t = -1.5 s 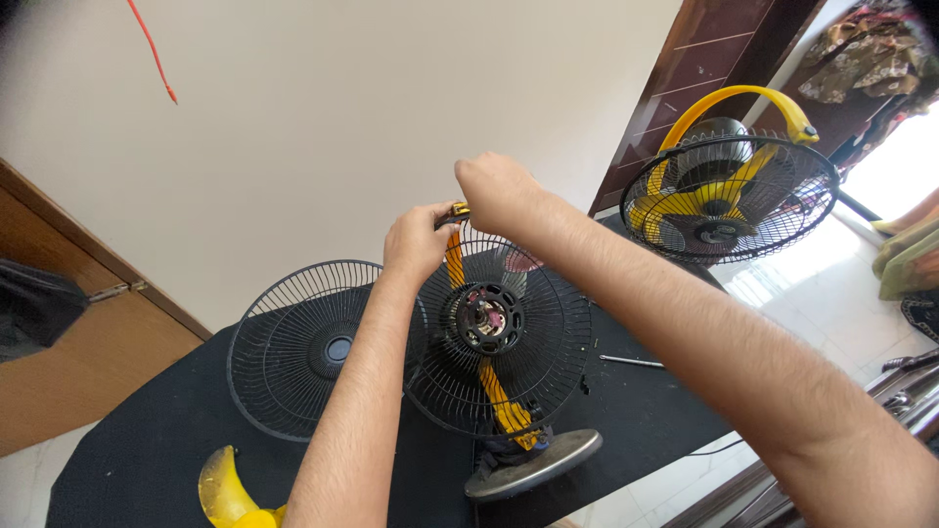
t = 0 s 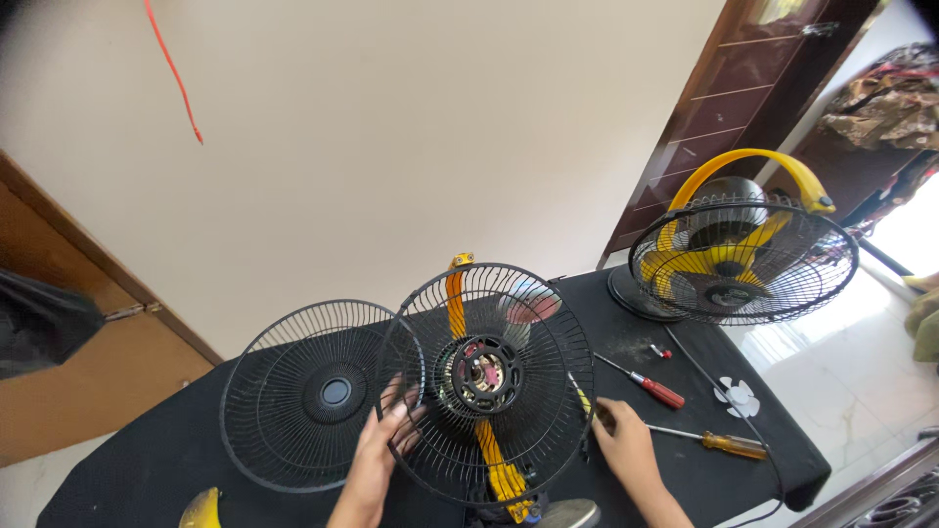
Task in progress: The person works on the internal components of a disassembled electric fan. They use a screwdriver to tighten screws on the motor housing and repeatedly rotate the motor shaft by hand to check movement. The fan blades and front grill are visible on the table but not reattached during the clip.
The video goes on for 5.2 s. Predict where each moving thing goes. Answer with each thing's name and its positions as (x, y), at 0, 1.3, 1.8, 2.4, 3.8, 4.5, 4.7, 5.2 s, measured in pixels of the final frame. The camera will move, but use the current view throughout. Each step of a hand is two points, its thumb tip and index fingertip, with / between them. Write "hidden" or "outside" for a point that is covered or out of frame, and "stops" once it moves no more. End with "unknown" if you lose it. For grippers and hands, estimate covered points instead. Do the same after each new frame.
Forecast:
disassembled fan with black rear grille, motor and yellow stand: (483, 374) (483, 376) (485, 378) (467, 385) (464, 383) (479, 379) (476, 377) (484, 380)
small screwdriver with yellow and patterned handle: (585, 402) (551, 374) stops
left hand: (395, 402)/(401, 378) (384, 419)/(427, 400) (473, 425)/(433, 371) (427, 378)/(459, 359) (455, 389)/(465, 362) (476, 404)/(459, 357) (505, 408)/(453, 352) (516, 418)/(459, 362)
right hand: (595, 418)/(599, 400) (492, 417)/(493, 348) (483, 426)/(490, 344) (462, 427)/(461, 332) (462, 447)/(454, 335) (586, 373)/(576, 353) (584, 374)/(576, 353) (556, 395)/(583, 339)

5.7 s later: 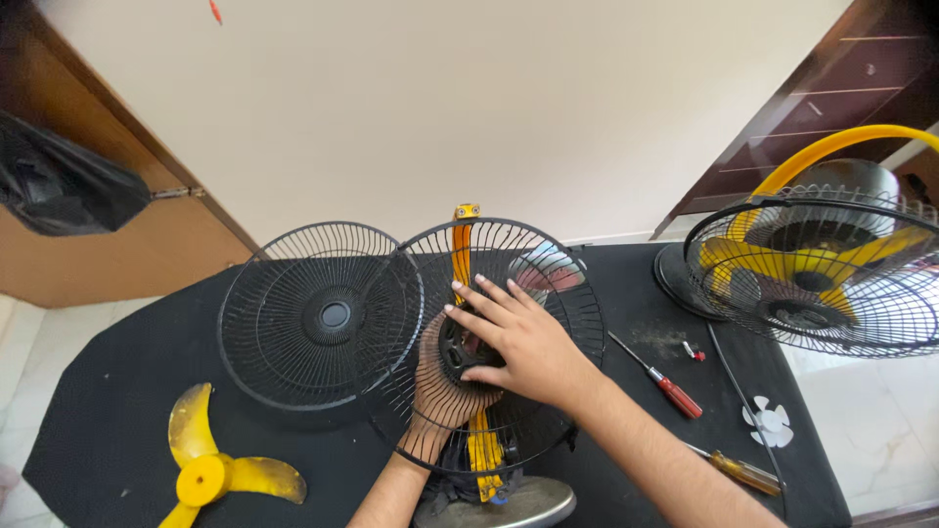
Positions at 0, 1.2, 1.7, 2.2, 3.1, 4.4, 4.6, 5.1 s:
disassembled fan with black rear grille, motor and yellow stand: (474, 343) (467, 338) (466, 337) (468, 332) (470, 333) (494, 334) stops
left hand: (435, 326)/(470, 308) (437, 329)/(454, 305) (430, 323)/(449, 302) (466, 337)/(459, 301) (469, 340)/(464, 302) (510, 375)/(482, 303) stops
right hand: (465, 377)/(449, 304) (464, 388)/(441, 292) (459, 386)/(444, 289) (457, 384)/(443, 289) (457, 380)/(448, 287) (480, 376)/(481, 284) stops

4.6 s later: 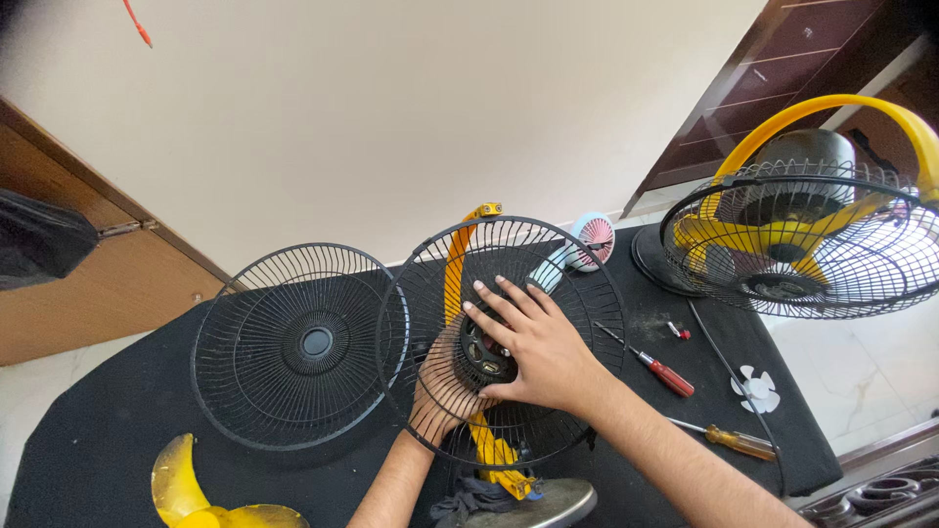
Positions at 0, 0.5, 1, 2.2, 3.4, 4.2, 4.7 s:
disassembled fan with black rear grille, motor and yellow stand: (491, 349) (492, 348) (492, 348) (487, 340) (491, 334) (468, 346) (468, 347)
left hand: (516, 383)/(477, 316) (511, 384)/(480, 318) (515, 391)/(474, 321) (385, 343)/(432, 310) (392, 355)/(412, 336) (352, 357)/(381, 337) (358, 351)/(390, 335)
right hand: (485, 398)/(468, 302) (482, 395)/(474, 297) (480, 395)/(470, 298) (481, 366)/(476, 295) (495, 344)/(495, 324) (477, 353)/(469, 339) (472, 357)/(462, 345)

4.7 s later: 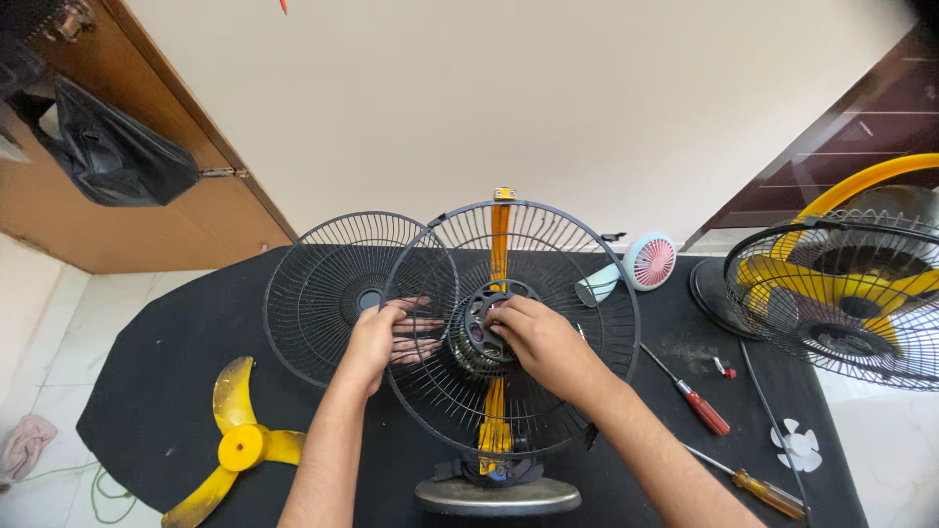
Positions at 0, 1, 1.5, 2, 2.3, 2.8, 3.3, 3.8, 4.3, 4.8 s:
disassembled fan with black rear grille, motor and yellow stand: (496, 326) (485, 332) (494, 335) (495, 340) (493, 338) (495, 334) (500, 328) (510, 328) (526, 328) (554, 327)
left hand: (396, 307)/(427, 301) (377, 329)/(404, 316) (397, 331)/(420, 318) (403, 336)/(409, 311) (441, 347)/(462, 290) (502, 385)/(477, 284) (503, 382)/(474, 283) (507, 378)/(481, 280) (520, 378)/(505, 280) (538, 373)/(540, 283)
right hand: (498, 332)/(491, 320) (504, 344)/(499, 327) (504, 343)/(498, 328) (502, 349)/(495, 335) (499, 349)/(495, 334) (506, 345)/(501, 333) (508, 343)/(504, 332) (528, 342)/(522, 327) (536, 350)/(531, 334) (553, 354)/(551, 339)

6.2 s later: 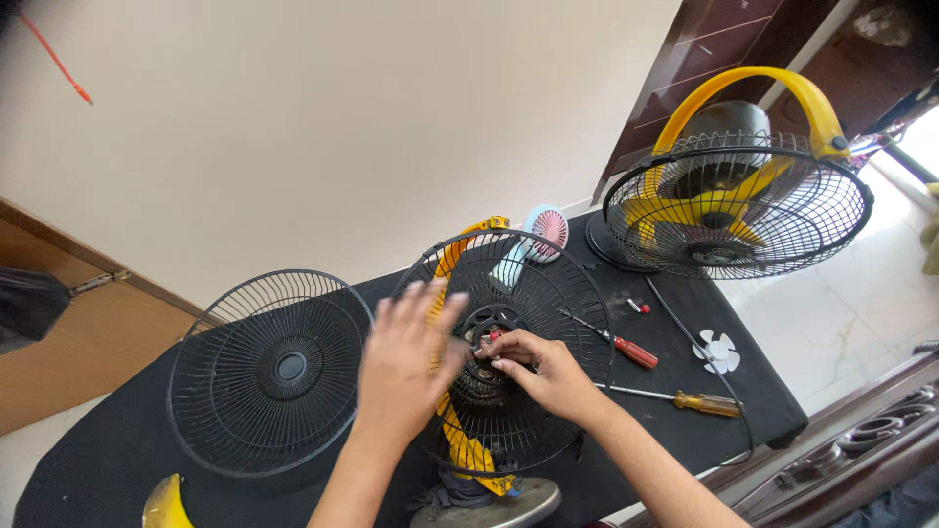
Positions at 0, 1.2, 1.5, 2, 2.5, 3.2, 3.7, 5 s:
disassembled fan with black rear grille, motor and yellow stand: (491, 343) (489, 357) (485, 355) (489, 354) (487, 353) (481, 356) stops
left hand: (463, 352)/(454, 298) (449, 346)/(480, 335) (442, 345)/(472, 338) (440, 354)/(467, 337) (446, 377)/(460, 341) (491, 384)/(463, 331) (434, 345)/(467, 333) (502, 401)/(437, 339)
right hand: (500, 365)/(493, 351) (583, 340)/(586, 308) (578, 341)/(586, 306) (580, 340)/(589, 308) (577, 341)/(589, 310) (565, 346)/(576, 321) (563, 338)/(574, 310) (571, 339)/(586, 311)

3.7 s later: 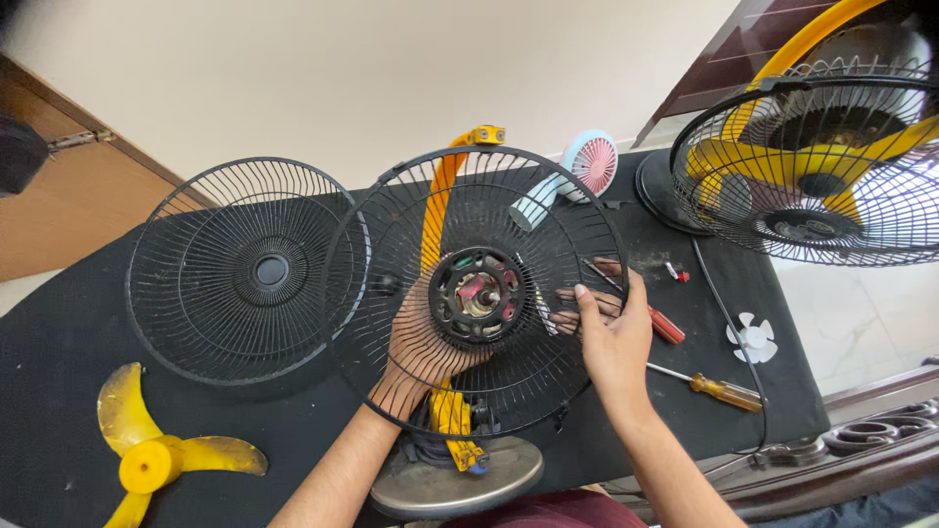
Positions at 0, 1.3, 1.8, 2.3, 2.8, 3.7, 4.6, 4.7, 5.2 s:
left hand: (435, 269)/(475, 263) (498, 343)/(439, 263) (494, 338)/(440, 263) (442, 336)/(425, 279) (360, 279)/(373, 254) (471, 341)/(453, 262) (470, 334)/(461, 248) stops
right hand: (580, 289)/(599, 261) (588, 292)/(611, 265) (470, 330)/(483, 281) (462, 309)/(474, 270) (475, 312)/(476, 293) (476, 322)/(475, 302) (480, 308)/(471, 299) (484, 312)/(475, 304) (485, 295)/(484, 268)

